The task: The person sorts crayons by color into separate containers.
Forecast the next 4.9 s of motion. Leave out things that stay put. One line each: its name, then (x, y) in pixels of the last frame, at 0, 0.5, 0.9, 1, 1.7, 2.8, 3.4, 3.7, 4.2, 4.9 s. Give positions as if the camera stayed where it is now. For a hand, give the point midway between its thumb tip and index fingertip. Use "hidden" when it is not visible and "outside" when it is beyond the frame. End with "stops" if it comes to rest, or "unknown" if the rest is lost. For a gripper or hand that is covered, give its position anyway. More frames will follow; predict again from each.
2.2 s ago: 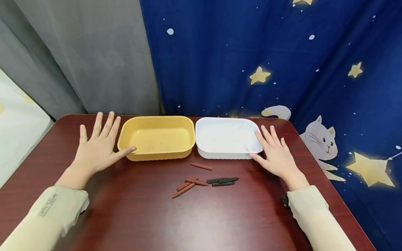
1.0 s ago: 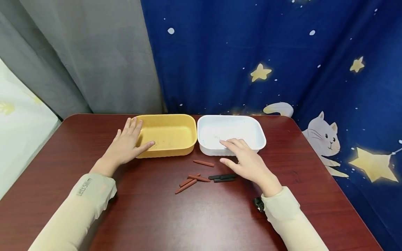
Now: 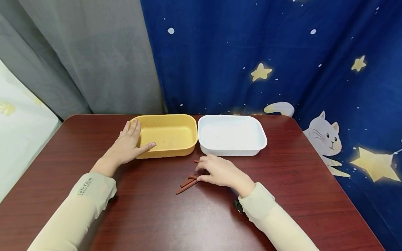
reddish-brown crayon: (194, 177) (194, 177) (194, 176) (193, 175) (180, 165) (165, 144) (161, 142) (162, 143) (167, 146) (167, 146)
right hand: (194, 178) (193, 180) (192, 179) (190, 177) (176, 166) (161, 145) (156, 144) (157, 145) (163, 138) (186, 137)

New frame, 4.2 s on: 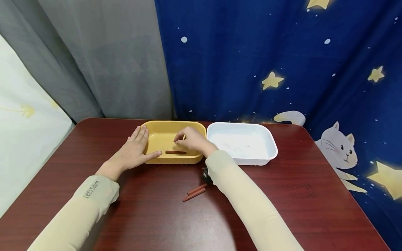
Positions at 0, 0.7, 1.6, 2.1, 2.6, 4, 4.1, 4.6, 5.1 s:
reddish-brown crayon: hidden (213, 171) (211, 170) (212, 171) (210, 175) (190, 167) (188, 166) (178, 155) (174, 146)
right hand: (172, 143) (195, 143) (205, 172) (207, 173) (207, 177) (188, 168) (186, 166) (177, 156) (172, 147)

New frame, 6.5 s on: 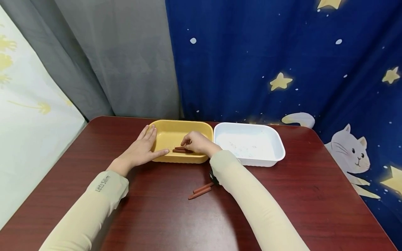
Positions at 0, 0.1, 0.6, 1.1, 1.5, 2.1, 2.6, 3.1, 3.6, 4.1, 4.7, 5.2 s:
reddish-brown crayon: (203, 187) (203, 187) (203, 187) (203, 187) (203, 187) (203, 187) (202, 188) (204, 191) (204, 191) (202, 190) (198, 181) (194, 171)
right hand: (179, 148) (178, 147) (182, 143) (188, 142) (193, 156) (194, 183) (200, 187) (202, 191) (204, 191) (201, 190) (195, 182) (191, 172)

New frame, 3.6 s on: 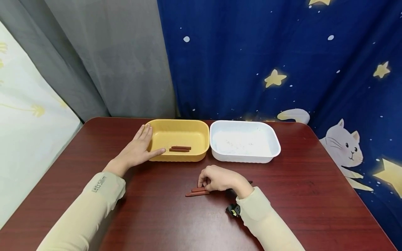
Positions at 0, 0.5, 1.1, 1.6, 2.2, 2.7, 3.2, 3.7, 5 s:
reddish-brown crayon: (200, 189) (199, 188) (194, 179) (190, 169) (181, 147) (178, 138) (176, 139) (177, 142) (178, 146)
right hand: (201, 189) (198, 188) (192, 180) (188, 170) (183, 149) (176, 139) (173, 140) (174, 142) (190, 139)

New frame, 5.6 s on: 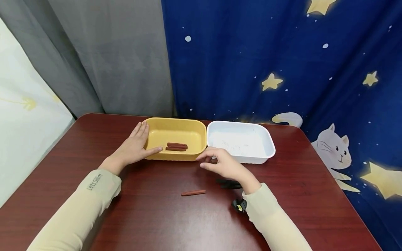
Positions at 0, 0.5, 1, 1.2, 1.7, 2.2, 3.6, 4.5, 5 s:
reddish-brown crayon: (193, 192) (193, 192) (192, 193) (192, 193) (192, 193) (190, 190) (175, 154) (174, 134) (173, 137)
right hand: (194, 163) (190, 185) (191, 193) (192, 195) (193, 195) (190, 190) (175, 156) (173, 136) (172, 138)

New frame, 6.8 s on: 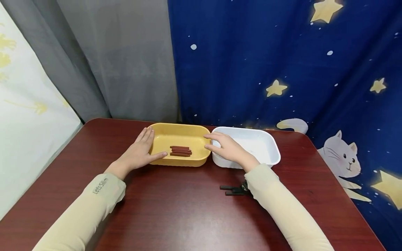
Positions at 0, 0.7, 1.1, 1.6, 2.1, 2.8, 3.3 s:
right hand: (201, 141) (243, 144) (260, 142) unknown

